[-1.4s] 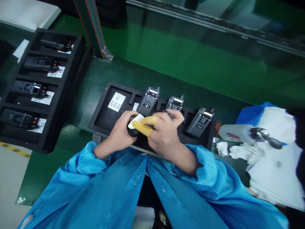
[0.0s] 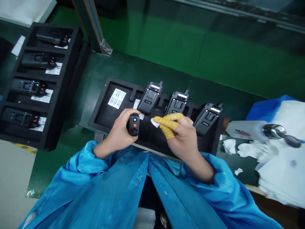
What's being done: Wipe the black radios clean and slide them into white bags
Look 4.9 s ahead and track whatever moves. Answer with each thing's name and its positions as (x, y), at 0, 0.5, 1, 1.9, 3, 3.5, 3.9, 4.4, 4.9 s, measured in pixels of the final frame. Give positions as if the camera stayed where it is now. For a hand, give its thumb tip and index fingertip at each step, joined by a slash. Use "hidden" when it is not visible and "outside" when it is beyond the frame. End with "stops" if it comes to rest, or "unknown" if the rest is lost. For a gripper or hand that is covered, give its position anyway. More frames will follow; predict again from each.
black radio: (134, 125) (124, 83) (120, 91) stops
black radio: (150, 97) (150, 97) (156, 93) (150, 128) (150, 128) (150, 125) (150, 128) (150, 125) (150, 99)
small white cleaning wipe: (155, 122) (172, 127) (180, 131) (154, 120) (156, 122) (165, 123) (156, 120) (172, 126) (201, 129)
left hand: (132, 132)/(141, 116) (129, 90)/(117, 78) (156, 106)/(152, 78) (149, 132)/(160, 118) (149, 133)/(160, 118) (147, 132)/(159, 117) (149, 133)/(160, 118) (147, 133)/(159, 118) (157, 96)/(148, 79)
right hand: (162, 124)/(153, 121) (175, 129)/(174, 124) (184, 133)/(183, 128) (164, 129)/(148, 129) (167, 129)/(146, 128) (176, 128)/(162, 123) (167, 126)/(149, 124) (185, 131)/(173, 133) (211, 135)/(201, 127)

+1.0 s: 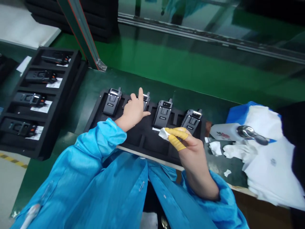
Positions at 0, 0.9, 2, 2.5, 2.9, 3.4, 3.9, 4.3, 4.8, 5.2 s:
black radio: (144, 102) (139, 133) (139, 132) (138, 129) (138, 132) (138, 129) (139, 107) stops
black radio: (163, 114) (163, 114) (163, 114) (163, 114) (163, 114) (163, 114) (163, 114) (165, 112) (162, 129) (160, 134)
small white cleaning wipe: (163, 134) (142, 124) (142, 126) (150, 127) (142, 124) (158, 130) (183, 132) (192, 131) (184, 124) (168, 126)
left hand: (146, 113)/(140, 89) (139, 136)/(147, 123) (138, 137)/(147, 123) (136, 136)/(146, 122) (139, 137)/(147, 123) (136, 137)/(146, 122) (146, 104)/(137, 90) (172, 118)/(171, 93) (158, 136)/(172, 118) (158, 138)/(171, 123)
right hand: (167, 135)/(165, 131) (150, 132)/(137, 133) (153, 132)/(135, 131) (161, 131)/(148, 127) (152, 129)/(136, 128) (170, 134)/(160, 136) (192, 137)/(182, 129) (199, 135)/(191, 130) (193, 129)/(182, 122) (178, 134)/(162, 131)

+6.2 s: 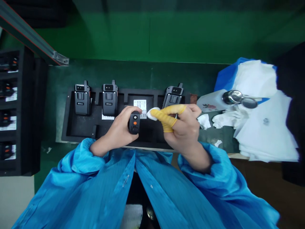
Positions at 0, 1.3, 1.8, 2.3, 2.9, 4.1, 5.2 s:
black radio: (134, 123) (146, 123) (147, 102) (144, 97) stops
black radio: (173, 99) (173, 99) (173, 99) (178, 99) (163, 120) (161, 121) (161, 121)
small white cleaning wipe: (152, 114) (180, 119) (199, 120) (206, 117) (172, 110) (177, 111) (180, 122)
left hand: (133, 129)/(142, 114) (143, 128)/(152, 112) (152, 95)/(148, 75) (178, 107)/(181, 75) (161, 127)/(177, 108) (159, 127)/(174, 110) (158, 128)/(173, 112)
right hand: (161, 118)/(147, 117) (190, 122)/(181, 118) (206, 125)/(200, 118) (210, 122)/(210, 115) (185, 119)/(167, 115) (193, 116)/(176, 112) (192, 128)/(180, 121)

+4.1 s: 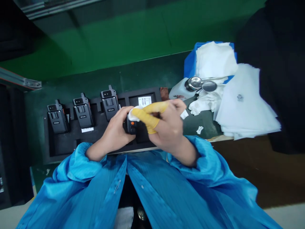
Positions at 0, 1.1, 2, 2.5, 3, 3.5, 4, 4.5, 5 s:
black radio: (131, 123) (131, 124) (141, 104) (140, 101) stops
small white cleaning wipe: (134, 114) (148, 121) (198, 81) (192, 76) (136, 90) (140, 87) (134, 89) (146, 89) (151, 89)
left hand: (131, 130)/(137, 111) (130, 131)/(137, 113) (146, 103)/(136, 78) (145, 128)/(146, 114) (142, 132)/(144, 118) (141, 132)/(146, 115) (141, 131)/(145, 116) (142, 130)/(143, 118) (143, 131)/(144, 119)
right hand: (150, 115)/(133, 115) (161, 124)/(147, 120) (208, 88)/(196, 80) (196, 87)/(187, 82) (143, 90)/(139, 97) (150, 90)/(143, 92) (143, 91)/(139, 96) (153, 94)/(151, 102) (156, 93)/(153, 100)

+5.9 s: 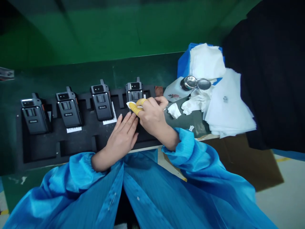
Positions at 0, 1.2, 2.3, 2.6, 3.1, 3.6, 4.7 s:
small white cleaning wipe: (130, 104) (161, 93) (96, 87) (103, 90) (105, 91) (97, 87) (117, 89)
left hand: (136, 132)/(140, 117) (135, 131)/(139, 119) (111, 134)/(112, 121) stops
right hand: (139, 107)/(136, 111) (171, 99)/(164, 97) (100, 87)/(103, 92) (104, 89)/(108, 94) (110, 92)/(111, 96) (103, 91)/(104, 93) (125, 93)/(120, 94)

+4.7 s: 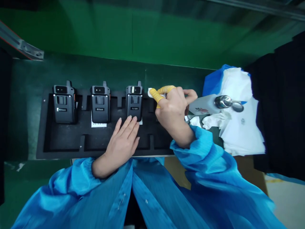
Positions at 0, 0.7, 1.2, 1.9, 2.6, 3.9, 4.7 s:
small white cleaning wipe: (151, 92) (134, 107) (134, 108) (132, 108) (130, 108) (98, 92) (112, 87)
left hand: (137, 136)/(140, 124) (137, 137)/(140, 124) (137, 137)/(139, 124) (137, 137)/(139, 125) (136, 136)/(138, 124) (109, 135)/(109, 122) (109, 135)/(109, 120)
right hand: (160, 98)/(151, 97) (139, 111)/(137, 114) (141, 113)/(138, 114) unknown

